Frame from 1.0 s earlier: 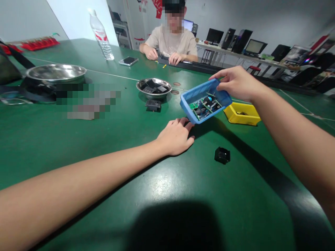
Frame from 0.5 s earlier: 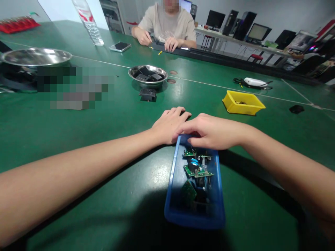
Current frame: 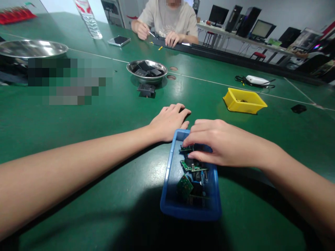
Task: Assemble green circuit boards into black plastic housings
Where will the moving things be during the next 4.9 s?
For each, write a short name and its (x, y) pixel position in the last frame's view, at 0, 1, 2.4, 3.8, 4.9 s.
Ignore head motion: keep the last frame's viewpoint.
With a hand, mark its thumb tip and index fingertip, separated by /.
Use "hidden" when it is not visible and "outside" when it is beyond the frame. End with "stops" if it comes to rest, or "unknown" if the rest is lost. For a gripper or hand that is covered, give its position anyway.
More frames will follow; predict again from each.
blue plastic bin: (191, 176) (191, 176) (193, 109) (202, 79) (202, 79)
yellow plastic bin: (244, 101) (244, 101) (244, 101) (243, 90) (209, 104)
green circuit board: (184, 185) (186, 180) (204, 133) stops
left hand: (188, 122)/(190, 113) (188, 122)/(189, 113) (187, 124)/(196, 113) (188, 121)/(189, 109) (187, 103)/(183, 97)
right hand: (190, 153)/(188, 153) (190, 183)/(182, 178) (209, 101)/(207, 99) (231, 107)/(234, 103) (228, 105)/(220, 106)

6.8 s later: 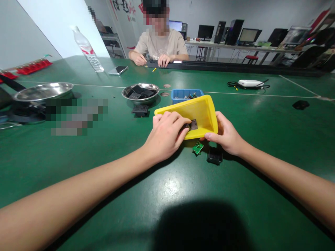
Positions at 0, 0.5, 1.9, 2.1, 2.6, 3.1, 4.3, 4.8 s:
yellow plastic bin: (189, 118) (197, 111) (192, 117) (192, 115) (210, 103) (235, 102) (242, 102) (241, 101)
black rectangular plastic frame: hidden (173, 114) (181, 149) (181, 149) (181, 149) (181, 149) (181, 149) hidden
small black plastic cover: hidden (184, 115) (181, 122) (182, 125) (174, 115) (179, 127) (181, 125) (181, 125)
left hand: (187, 128)/(188, 124) (170, 106)/(170, 108) (181, 126)/(182, 125) (181, 125)/(180, 128) (173, 117)/(172, 117) (178, 126)/(177, 126) (193, 152)/(196, 140) (195, 164)/(206, 151)
right hand: (203, 137)/(206, 121) (212, 118)/(213, 116) (206, 129)/(207, 121) (206, 130)/(207, 121) (227, 106)/(218, 111) (251, 100)/(244, 105) (253, 106)/(257, 107) (246, 107)/(246, 105)

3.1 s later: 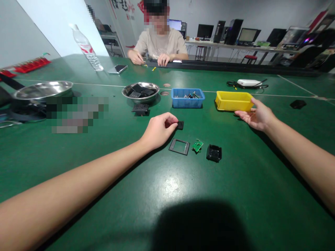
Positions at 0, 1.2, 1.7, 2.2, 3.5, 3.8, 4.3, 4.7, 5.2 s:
yellow plastic bin: (234, 101) (241, 101) (239, 100) (242, 101) stops
green circuit board: (197, 145) (197, 145) (199, 143) (183, 131) (182, 131) (183, 134) (185, 134) (184, 132) (182, 130)
black plastic housing: (214, 153) (214, 153) (214, 153) (209, 144) (194, 134) (198, 130) stops
left hand: (178, 124)/(177, 125) (193, 149)/(195, 139) (195, 161)/(205, 149) (184, 136)/(187, 126) (184, 135)/(184, 126) (185, 138)/(185, 132) (186, 139)/(186, 132) (185, 138)/(184, 130) (184, 134)/(184, 126)
right hand: (249, 100)/(243, 105) (252, 106)/(255, 106) (244, 106)/(245, 104) (200, 151)/(200, 143) (194, 140)/(194, 132) (196, 136)/(200, 126) stops

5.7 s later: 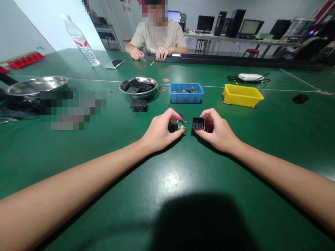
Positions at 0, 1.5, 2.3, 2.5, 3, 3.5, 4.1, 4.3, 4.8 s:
green circuit board: (181, 125) (179, 128) (180, 122) (181, 115) (180, 126) (180, 126) hidden hidden hidden
black plastic housing: (199, 123) (194, 126) (200, 119) (203, 116) (189, 122) (187, 127) (188, 125) stops
left hand: (183, 130)/(180, 122) (186, 138)/(183, 119) (187, 128)/(184, 114) (185, 121)/(182, 108) (192, 137)/(189, 115) (184, 131)/(186, 122) (188, 133)/(188, 121) (186, 131)/(189, 116) (186, 132)/(186, 121)
right hand: (196, 132)/(200, 121) (195, 132)/(193, 117) (197, 123)/(195, 114) (198, 121)/(198, 114) (188, 132)/(188, 118) (188, 135)/(186, 117) (191, 132)/(189, 120) (193, 129)/(189, 118) (191, 134)/(189, 120)

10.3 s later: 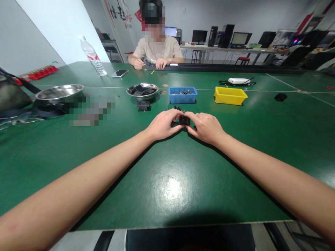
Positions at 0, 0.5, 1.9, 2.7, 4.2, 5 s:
black plastic housing: (185, 121) (186, 120) (185, 120) (186, 121) (179, 131) (187, 122)
left hand: (183, 126)/(184, 118) (183, 126)/(183, 118) (182, 126)/(180, 118) (183, 126)/(180, 118) (176, 121)/(175, 117) (178, 121)/(177, 117)
right hand: (187, 126)/(184, 116) (187, 126)/(186, 118) (187, 126)/(186, 117) (187, 126)/(185, 118) (182, 138)/(181, 126) (187, 128)/(189, 122)

